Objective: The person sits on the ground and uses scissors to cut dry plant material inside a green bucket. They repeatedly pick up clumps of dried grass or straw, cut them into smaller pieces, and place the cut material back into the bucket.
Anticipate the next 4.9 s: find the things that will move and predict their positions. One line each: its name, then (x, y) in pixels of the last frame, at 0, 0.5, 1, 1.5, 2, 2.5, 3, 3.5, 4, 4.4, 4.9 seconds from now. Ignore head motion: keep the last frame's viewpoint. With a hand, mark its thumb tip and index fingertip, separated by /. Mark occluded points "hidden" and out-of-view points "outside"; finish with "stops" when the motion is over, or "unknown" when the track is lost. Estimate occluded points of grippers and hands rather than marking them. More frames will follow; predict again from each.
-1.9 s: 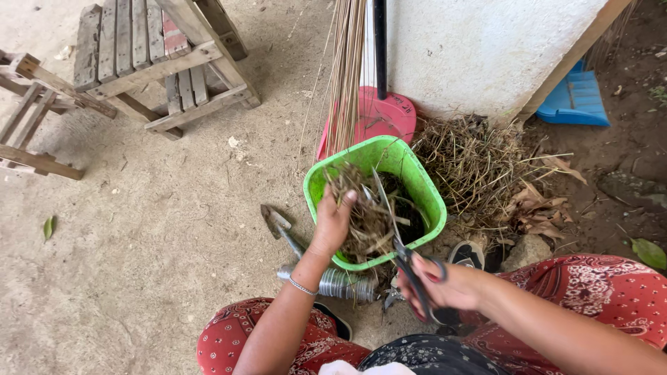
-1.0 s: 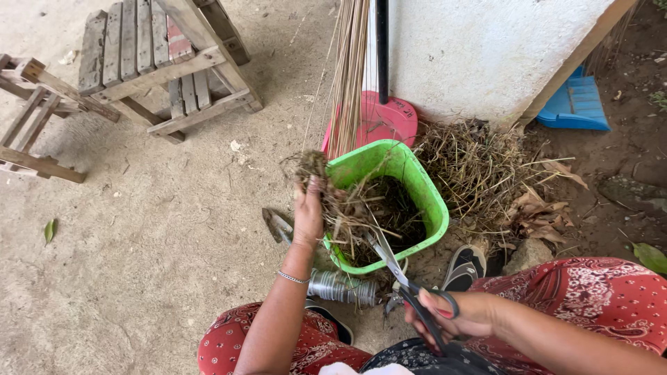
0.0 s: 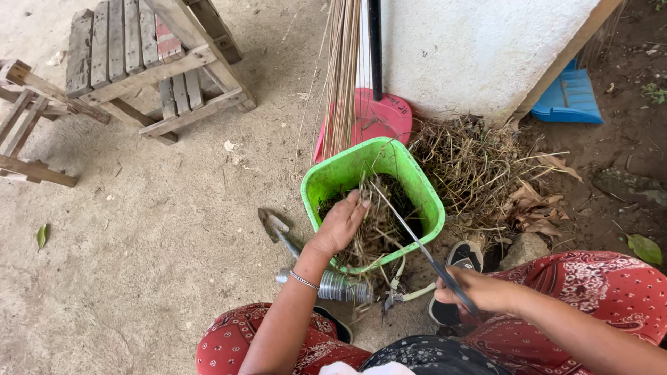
scissors with black and red handles: (428, 257) (416, 244) (415, 252) (408, 260) (404, 249) (410, 254) (401, 235) (402, 235) (399, 234) (425, 237) (407, 216)
clump of dried grass: (367, 227) (376, 223) (365, 214) (376, 242) (374, 234) (375, 241) (377, 230) (377, 228) (377, 226) (367, 222) (374, 233)
left hand: (366, 207)/(360, 196) (385, 242)/(362, 206) (364, 209)/(350, 196) (386, 238)/(380, 230) (377, 232)/(372, 221) (390, 244)/(369, 214) (381, 228)/(372, 213) (377, 227)/(372, 214) (376, 222)/(366, 207) (361, 208)/(358, 208) (376, 222)/(378, 216)
right hand: (433, 290)/(441, 292) (416, 278)/(425, 273) (425, 283)/(415, 282) (412, 293)/(416, 293) (402, 286)/(412, 277) (413, 290)/(419, 291) (403, 277)/(413, 275) (408, 277)/(419, 270) (399, 268)/(411, 270) (426, 284)/(440, 262) (422, 265)/(441, 218)

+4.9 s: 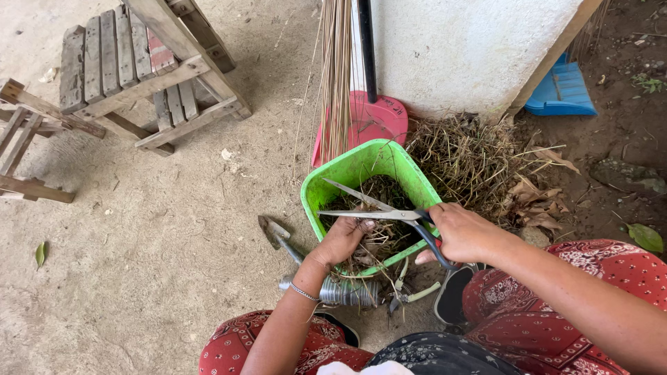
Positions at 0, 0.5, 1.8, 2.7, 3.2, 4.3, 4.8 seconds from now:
scissors with black and red handles: (402, 216) (410, 222) (404, 221) (419, 237) (416, 244) (415, 251) (412, 260)
clump of dried grass: (370, 233) (373, 243) (368, 240) (376, 248) (378, 249) (380, 245) (369, 231)
left hand: (372, 222)/(373, 217) (383, 235)/(369, 236) (377, 227)/(376, 225) (392, 239)/(376, 233) (388, 247)/(378, 238) (383, 246)/(377, 240) (371, 220)/(359, 217)
right hand: (419, 263)/(436, 215) (429, 261)/(442, 226) (421, 256)/(437, 229) (430, 275)/(453, 261) (419, 281)/(443, 271) (420, 286)/(435, 278) (415, 291)/(424, 293)

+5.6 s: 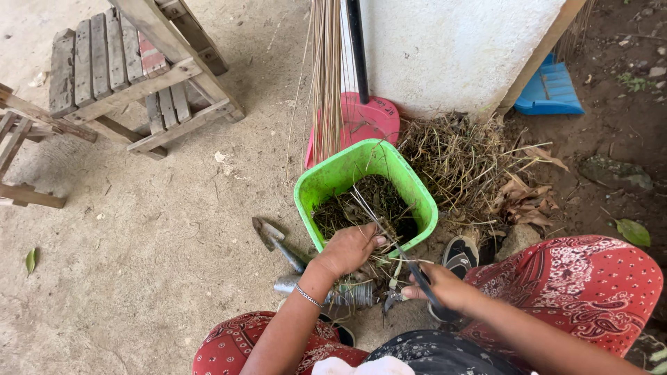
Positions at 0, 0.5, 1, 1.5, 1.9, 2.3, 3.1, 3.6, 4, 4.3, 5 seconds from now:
scissors with black and red handles: (402, 254) (402, 254) (398, 255) (398, 255) (396, 249) (396, 256) (395, 251) (424, 242) (417, 211) (426, 194) (430, 197)
clump of dried grass: (373, 253) (370, 252) (373, 251) (372, 255) (372, 250) (369, 247) (371, 249) (360, 229) (364, 212) (364, 212) (379, 206)
left hand: (381, 237)/(368, 234) (379, 237)/(372, 227) (380, 236)/(371, 234) (382, 237)/(369, 232) (378, 230)/(367, 231) (379, 229)/(365, 232) (382, 231)/(369, 234) (353, 199)/(334, 182) (395, 221)/(382, 208) (338, 201)/(326, 194) (366, 210)/(358, 189)
right hand: (403, 293)/(416, 278) (399, 292)/(418, 283) (395, 291)/(408, 289) (396, 294)/(410, 284) (390, 290)/(407, 275) (393, 286)/(409, 292) (394, 285)/(403, 288) (424, 276)/(427, 277) (427, 254)/(444, 240) (434, 234)/(457, 218) (438, 239)/(459, 227)

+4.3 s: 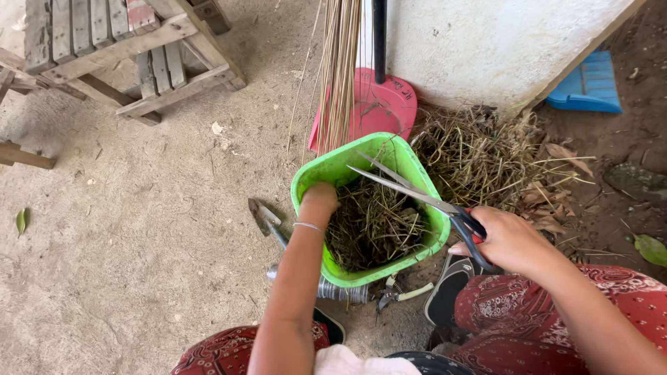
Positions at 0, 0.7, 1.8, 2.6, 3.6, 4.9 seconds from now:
scissors with black and red handles: (442, 206) (445, 210) (479, 219) (462, 254) (436, 282) (431, 280)
clump of dried grass: (375, 219) (387, 214) (393, 220) (386, 221) (379, 231) (370, 231)
left hand: (342, 197)/(328, 189) (371, 211)/(364, 186) (403, 204)/(381, 180) (371, 237)/(379, 188) (368, 233)/(362, 214) (368, 233)/(354, 211)
right hand: (448, 254)/(474, 237) (450, 259)/(475, 245) (483, 268)/(512, 254) (468, 295)/(469, 295) (439, 318)/(449, 308) (428, 314)/(436, 315)

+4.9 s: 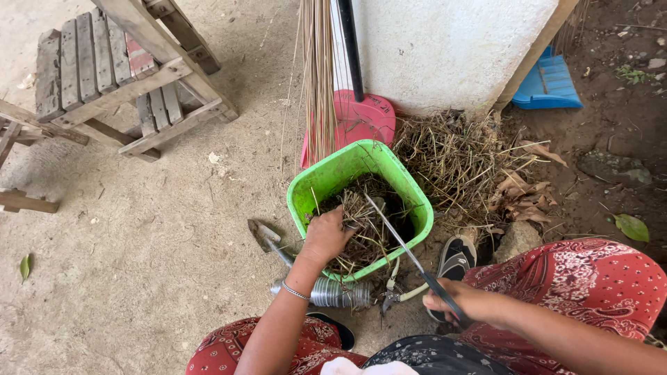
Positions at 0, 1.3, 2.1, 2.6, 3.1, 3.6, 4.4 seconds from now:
scissors with black and red handles: (420, 269) (403, 257) (411, 250) (408, 254) stops
clump of dried grass: (357, 221) (364, 235) (366, 239) (365, 240) (364, 241) (366, 242) (369, 248)
left hand: (359, 230)/(345, 212) (380, 249)/(357, 231) (373, 232)/(362, 217) (370, 237)/(364, 222) (371, 232)/(360, 217) (374, 234)/(362, 221) (379, 240)/(370, 227)
right hand: (420, 298)/(429, 302) (402, 289)/(416, 288) (414, 291)/(434, 279) (415, 289)/(434, 285) (415, 292)/(433, 292) (406, 294)/(427, 271) (407, 294)/(430, 280)

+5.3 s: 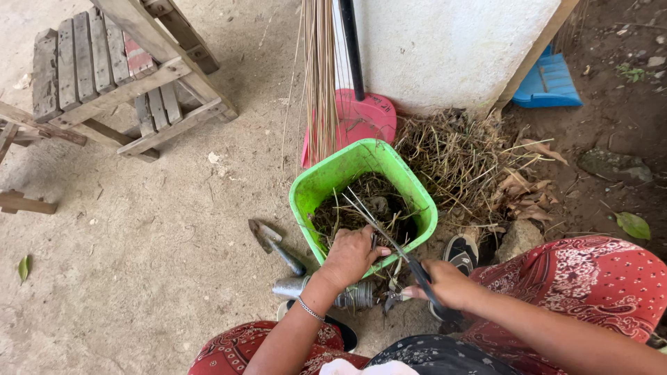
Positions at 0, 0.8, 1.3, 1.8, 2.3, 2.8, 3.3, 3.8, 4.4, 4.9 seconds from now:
scissors with black and red handles: (402, 254) (397, 248) (421, 232) (406, 221) (420, 222) (428, 210) (411, 214) (427, 213) (408, 211) (421, 212)
clump of dried grass: (373, 242) (371, 248) (365, 224) (365, 231) (363, 224) (366, 218) stops
left hand: (388, 250)/(369, 234) (377, 240)/(362, 234) (362, 219)/(355, 205) (373, 225)/(358, 222) (373, 220)/(363, 198) (358, 210)/(354, 192) (361, 211)/(357, 200) (357, 204)/(349, 193) stops
right hand: (406, 293)/(426, 283) (393, 285)/(413, 280) (421, 278)/(444, 268) (411, 260)/(437, 243) (434, 270)/(458, 232) (439, 257)/(460, 232) (417, 250)/(438, 232) (436, 266)/(461, 228) (415, 239)/(436, 225) (429, 265)/(454, 219)

